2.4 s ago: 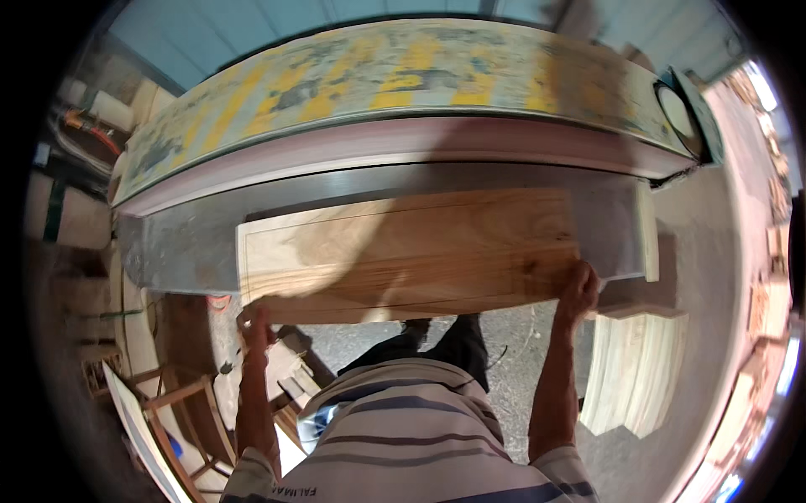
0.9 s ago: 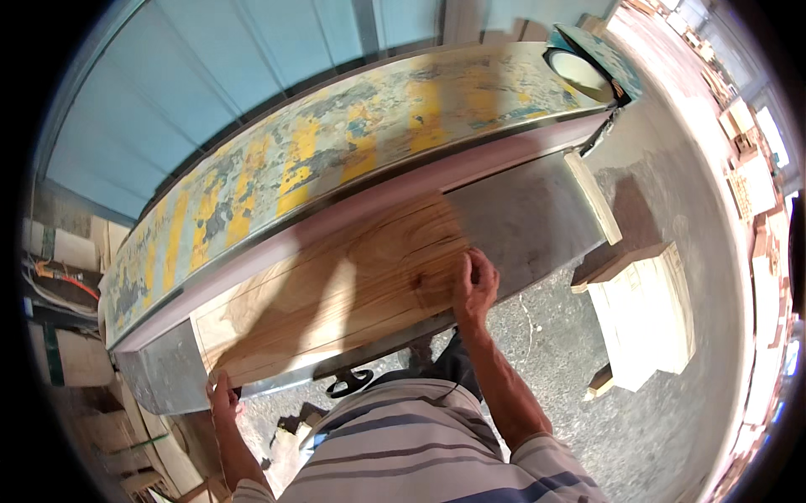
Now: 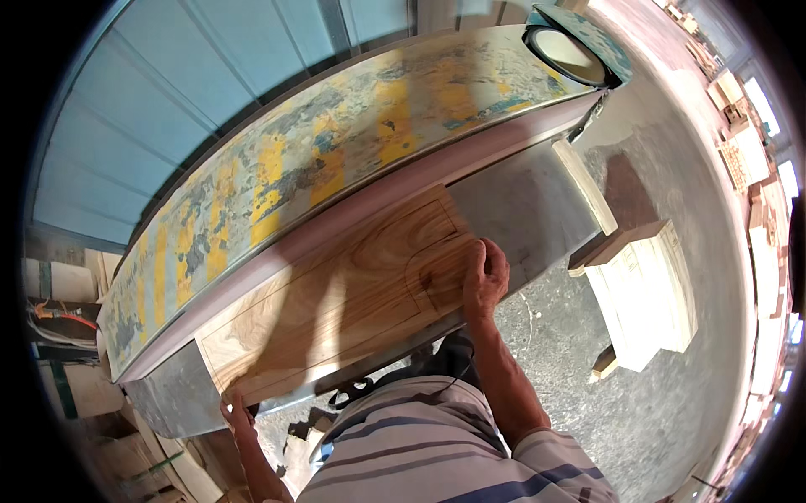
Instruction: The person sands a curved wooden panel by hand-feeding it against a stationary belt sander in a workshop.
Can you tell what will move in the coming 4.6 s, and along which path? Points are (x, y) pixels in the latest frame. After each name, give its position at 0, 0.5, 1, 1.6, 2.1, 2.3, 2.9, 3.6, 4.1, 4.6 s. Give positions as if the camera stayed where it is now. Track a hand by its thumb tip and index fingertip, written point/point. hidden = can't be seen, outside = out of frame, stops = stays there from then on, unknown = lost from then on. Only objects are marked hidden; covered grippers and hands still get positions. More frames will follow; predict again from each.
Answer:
long wooden panel: (338, 297) (354, 293) (362, 295) (368, 289) (382, 282) (378, 282) (371, 291) (382, 285) (363, 295) (353, 337)
left hand: (234, 392)/(226, 393) (246, 387)/(237, 390) (266, 382)/(254, 386) (262, 388)/(251, 390) (271, 381)/(256, 384) (267, 384)/(254, 387) (273, 386)/(257, 389) (274, 386)/(260, 388) (263, 385)/(250, 388) (252, 426)/(249, 424)
right hand: (481, 247)/(485, 243) (507, 233)/(509, 230) (535, 214)/(532, 215) (529, 223)/(523, 223) (544, 210)/(538, 215) (540, 216)/(534, 218) (539, 210)/(537, 211) (548, 207)/(544, 209) (533, 221)/(531, 217) (505, 282)/(507, 274)

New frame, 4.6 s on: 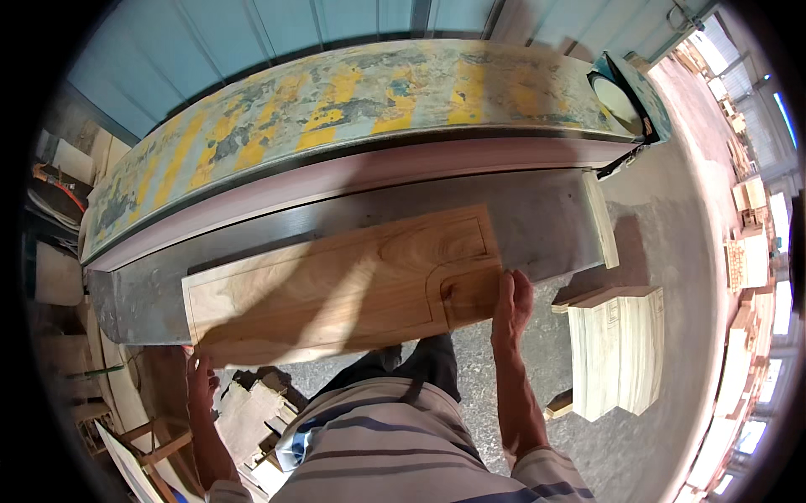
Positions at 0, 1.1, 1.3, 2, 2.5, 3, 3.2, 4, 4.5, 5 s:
long wooden panel: (346, 287) (373, 273) (381, 274) (317, 290) (330, 290) (374, 287) (373, 277) (380, 270) stops
left hand: (206, 352)/(202, 349) (165, 300)/(173, 284) (173, 296)/(181, 282) (161, 322)/(175, 302) (163, 312)/(163, 295) (149, 311)/(154, 297) (146, 314)/(151, 299) (204, 297)/(205, 295) (230, 289)/(218, 291) (236, 334)/(226, 336)
right hand: (510, 276)/(512, 271) (566, 254)/(565, 235) (573, 254)/(569, 234) (610, 225)/(602, 210) (606, 227)/(601, 211) (448, 292)/(460, 259) (535, 270)/(552, 244) (538, 265)/(537, 252) (531, 259)/(540, 249) (538, 263)/(545, 256)

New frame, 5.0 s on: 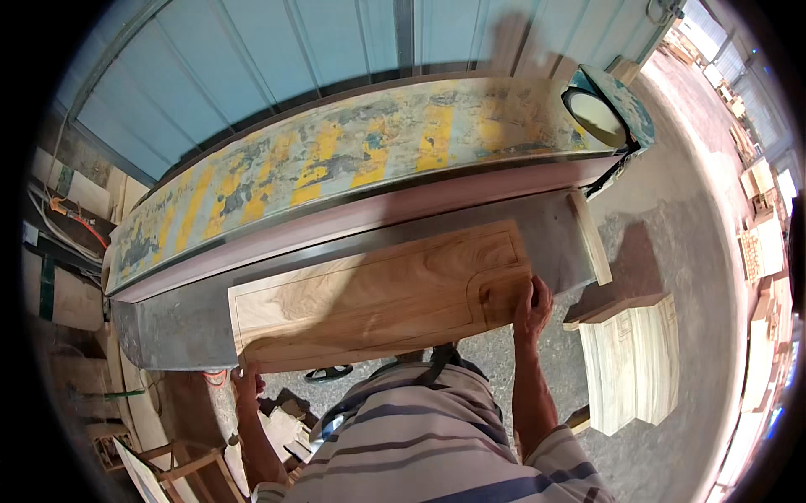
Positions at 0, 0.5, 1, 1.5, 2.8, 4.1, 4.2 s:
long wooden panel: (380, 299) (383, 278) (368, 274) (364, 271) (403, 270) (386, 275) (386, 276)
left hand: (254, 361)/(244, 363) (252, 342)/(243, 343) (233, 341)/(225, 340) (231, 342)/(223, 343) (262, 339)/(249, 339) (256, 338)/(245, 337) (253, 338)/(244, 337)
right hand: (528, 287)/(535, 279) (530, 265)/(536, 259) (503, 265)/(512, 259) (504, 264)/(513, 261) (548, 250)/(554, 251) (538, 249)/(540, 245) (535, 250)/(537, 246)

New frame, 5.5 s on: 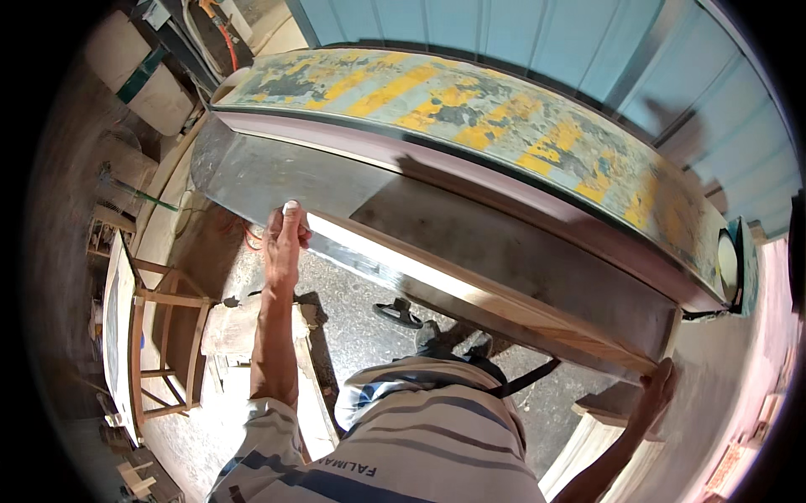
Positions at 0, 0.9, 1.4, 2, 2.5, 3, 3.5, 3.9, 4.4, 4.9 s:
long wooden panel: (481, 292) (521, 286) (506, 296) (499, 294) (508, 285) (515, 269) (493, 263) (483, 255) (522, 279) (506, 274)
left hand: (292, 203)/(301, 219) (337, 226)/(330, 199) (343, 236)/(333, 234) (326, 249)/(309, 237) (355, 258)/(333, 252) (371, 241)/(347, 237) (334, 228)/(317, 225) (316, 222)/(302, 216) (386, 253)/(361, 246) (346, 238)/(331, 231)
right hand: (671, 362)/(661, 362) (630, 344)/(639, 333) (619, 348)/(615, 355) (619, 352)/(629, 349) (629, 350)/(628, 348) (639, 333)/(633, 332) (613, 330)/(609, 326) (601, 321)/(600, 318) (653, 344)/(644, 342) (628, 342)/(623, 336)

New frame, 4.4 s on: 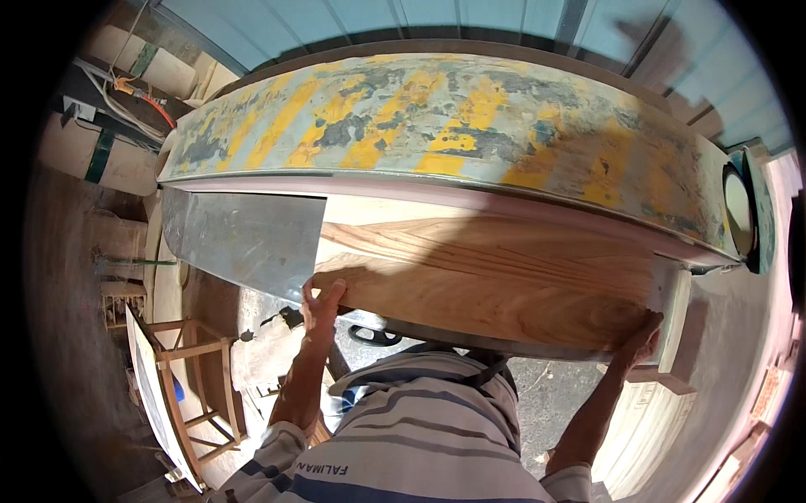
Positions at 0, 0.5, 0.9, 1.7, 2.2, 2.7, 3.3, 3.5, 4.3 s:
long wooden panel: (486, 277) (469, 273) (459, 263) (486, 274) (480, 274) (478, 273) (490, 274) (479, 273) (454, 270)
left hand: (340, 283)/(320, 278) (305, 274)/(293, 268) (291, 268)/(276, 265) (337, 281)/(316, 276) (330, 278)/(312, 273) (311, 279)/(295, 273) (337, 280)/(319, 273) (326, 278)/(309, 272) (299, 270)/(290, 267)
right hand: (658, 315)/(649, 310) (628, 319)/(623, 311) (613, 309)/(607, 304) (658, 316)/(650, 308) (655, 316)/(645, 308) (638, 312)/(627, 307) (660, 317)/(647, 310) (653, 314)/(644, 306) (629, 312)/(619, 304)

